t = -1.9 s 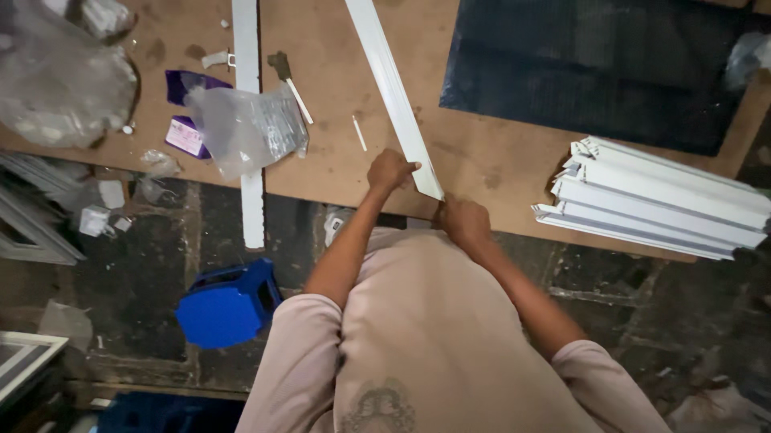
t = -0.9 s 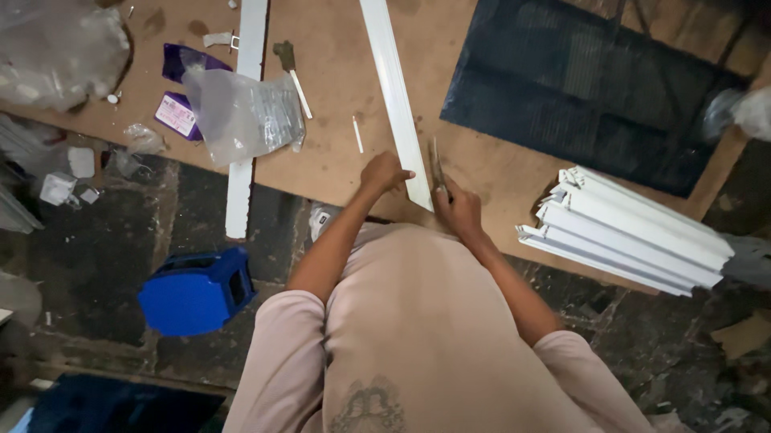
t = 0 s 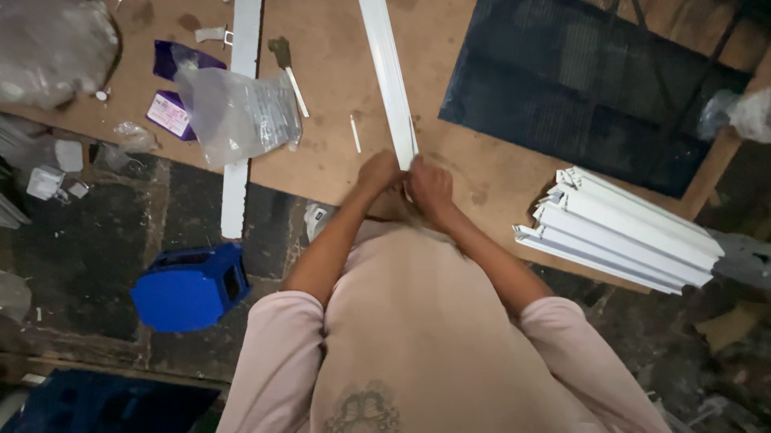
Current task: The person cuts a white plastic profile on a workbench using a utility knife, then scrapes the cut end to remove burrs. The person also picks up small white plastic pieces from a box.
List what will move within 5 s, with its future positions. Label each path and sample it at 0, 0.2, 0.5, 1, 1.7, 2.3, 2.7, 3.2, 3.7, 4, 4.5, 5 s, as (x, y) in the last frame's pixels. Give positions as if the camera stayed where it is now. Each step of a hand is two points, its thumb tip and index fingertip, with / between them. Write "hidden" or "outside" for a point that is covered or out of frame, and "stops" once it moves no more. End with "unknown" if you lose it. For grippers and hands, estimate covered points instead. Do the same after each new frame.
short white mitred plastic profile: (389, 82) (396, 85) (394, 93) (387, 92) (388, 90) (392, 87) (395, 96) (397, 100) (389, 95) (390, 93) (395, 99) (392, 99)
utility knife: (416, 149) (413, 119) (409, 114) (408, 125) (428, 188) (434, 191) (435, 185) (440, 203) (431, 198) (428, 183) (438, 202) (436, 198)
left hand: (406, 178)/(400, 182) (414, 186)/(397, 185) (411, 192)/(398, 182) (410, 190)/(404, 182) (410, 194)/(397, 192) (421, 187)/(406, 185) stops
right hand: (415, 174)/(419, 166) (413, 140)/(417, 140) (411, 129)/(413, 126) (409, 141)/(412, 129) (432, 200)/(440, 198) (433, 200)/(439, 198) (438, 198)/(441, 197) (438, 202)/(439, 196) (429, 204)/(432, 205) (432, 216)/(435, 197) (437, 207)/(439, 213) (438, 207)/(439, 202)

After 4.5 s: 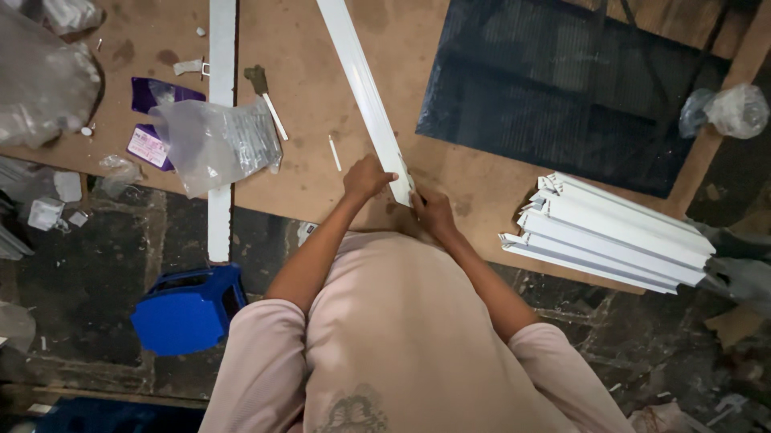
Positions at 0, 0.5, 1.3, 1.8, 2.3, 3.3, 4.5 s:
short white mitred plastic profile: (364, 87) (360, 86) (366, 79) (366, 81) (370, 85) (387, 79) (362, 45)
utility knife: (413, 190) (412, 186) (414, 180) (416, 167) (413, 171) (408, 110) (454, 175)
left hand: (396, 178)/(381, 175) (395, 177)/(381, 178) (397, 172)/(383, 168) (400, 174)/(385, 171) (401, 176)/(386, 170) (410, 173)/(399, 165) (380, 135)/(381, 121)
right hand: (412, 195)/(415, 201) (414, 196)/(416, 190) (414, 184)/(416, 183) (423, 177)/(424, 182) (417, 183)/(420, 184) (409, 122)/(412, 121) (451, 188)/(454, 200)

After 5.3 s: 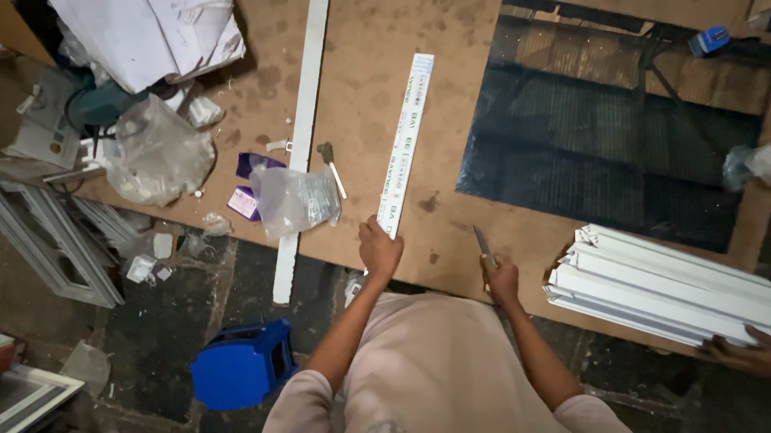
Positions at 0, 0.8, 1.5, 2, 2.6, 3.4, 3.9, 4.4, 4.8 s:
short white mitred plastic profile: (404, 147) (405, 160) (416, 159) (405, 161) (403, 158) (414, 143) (411, 134) (415, 119) (416, 107)
utility knife: (484, 248) (479, 246) (482, 240) (478, 236) (471, 230) (452, 231) (461, 216) (449, 206) (445, 202)
left hand: (394, 235)/(376, 216) (410, 223)/(408, 230) (412, 223)/(409, 231) (408, 218)/(404, 228) (393, 207)/(398, 218) (392, 181)/(408, 206) (385, 177)/(399, 184) (382, 193)/(386, 196) (391, 193)/(389, 190)
right hand: (483, 255)/(486, 271) (477, 251)/(479, 264) (479, 246)/(480, 264) (475, 241)/(478, 259) (470, 235)/(473, 250) (459, 224)/(443, 233) (463, 212)/(451, 228) (448, 206)/(436, 220) (441, 202)/(429, 214)

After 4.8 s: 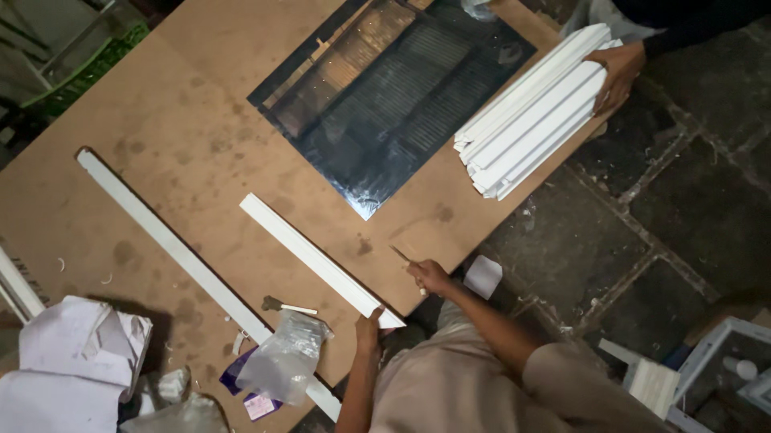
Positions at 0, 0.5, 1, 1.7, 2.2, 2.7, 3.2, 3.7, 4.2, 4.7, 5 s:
short white mitred plastic profile: (317, 261) (323, 252) (325, 249) (339, 235) (311, 227) (303, 279) stops
utility knife: (406, 260) (403, 257) (398, 226) (498, 274) outside (360, 244) (364, 284) (368, 319) (398, 316) (377, 310) (363, 315)
left hand: (382, 306)/(381, 305) (383, 291)/(389, 305) (385, 259)/(392, 284) (397, 257)/(404, 269) (386, 254)/(390, 267) (430, 328)/(437, 318) (439, 401)/(456, 391) (432, 386)/(439, 378) (436, 388)/(456, 382) (422, 386)/(429, 377) (434, 396)/(438, 389)
right hand: (404, 263)/(414, 277) (403, 264)/(410, 278) (399, 239)/(399, 245) (499, 273)/(491, 283) outside (407, 292)/(404, 266) (389, 336)/(381, 311) (389, 357)/(381, 332) (406, 356)/(399, 332) (411, 348)/(408, 324) (410, 349)/(406, 327)

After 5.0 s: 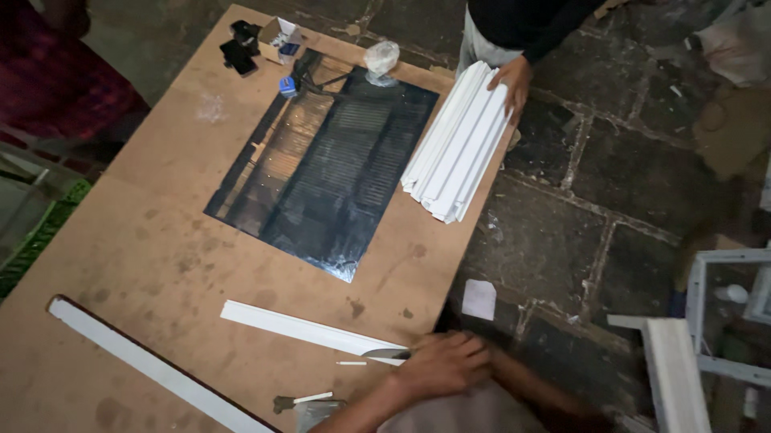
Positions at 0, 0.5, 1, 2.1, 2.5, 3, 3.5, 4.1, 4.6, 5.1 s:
utility knife: (392, 354) (408, 354) (406, 359) hidden hidden hidden hidden hidden hidden (467, 321)
left hand: (476, 379)/(478, 371) (476, 383)/(483, 371) (470, 379)/(481, 369) (474, 369)/(466, 354) (457, 365)/(445, 353) (444, 358)/(436, 347) (447, 353)/(438, 334) (469, 331)/(457, 323) (467, 301)/(456, 303) (448, 382)/(412, 391)
right hand: (447, 368)/(435, 349) (450, 374)/(438, 355) (445, 372)/(432, 355) (445, 370)/(432, 358) (446, 370)/(433, 359) (450, 372)/(433, 363) (451, 348)/(438, 336) (456, 344)/(445, 340) (475, 307)/(474, 307) (473, 314)/(476, 306)

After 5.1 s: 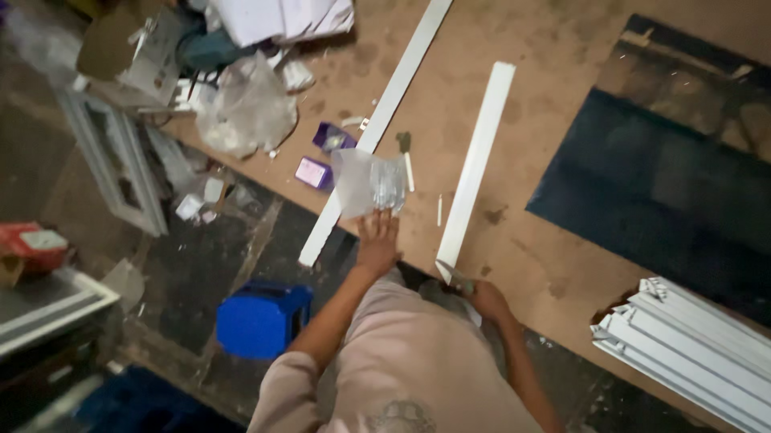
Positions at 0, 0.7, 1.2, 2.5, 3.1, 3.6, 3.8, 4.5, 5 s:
utility knife: (455, 278) (486, 253) (468, 256) (472, 248) (483, 222) (450, 210) (452, 212) (426, 166) (411, 136)
clear plastic bag of metal screws: (369, 184) (369, 184) (369, 184) (369, 184) (369, 184) (369, 184) (341, 172) (186, 82) (92, 24)
small open purple box: (334, 138) (334, 138) (334, 138) (334, 138) (334, 138) (334, 138) (334, 138) (293, 125) (265, 68)
left hand: (404, 256)/(398, 219) (398, 257)/(403, 222) (397, 253)/(397, 215) (411, 259)/(401, 214) (416, 246)/(405, 208) (360, 218)/(339, 222) (372, 219)/(357, 219) (347, 164)/(351, 159) (299, 118)/(298, 115)
right hand: (463, 289)/(469, 289) (476, 264)/(482, 273) (468, 270)/(470, 278) (467, 259)/(470, 275) (474, 236)/(479, 243) (461, 222)/(470, 221) (461, 224)/(468, 226) (423, 177)/(431, 180) (401, 152)/(412, 162)

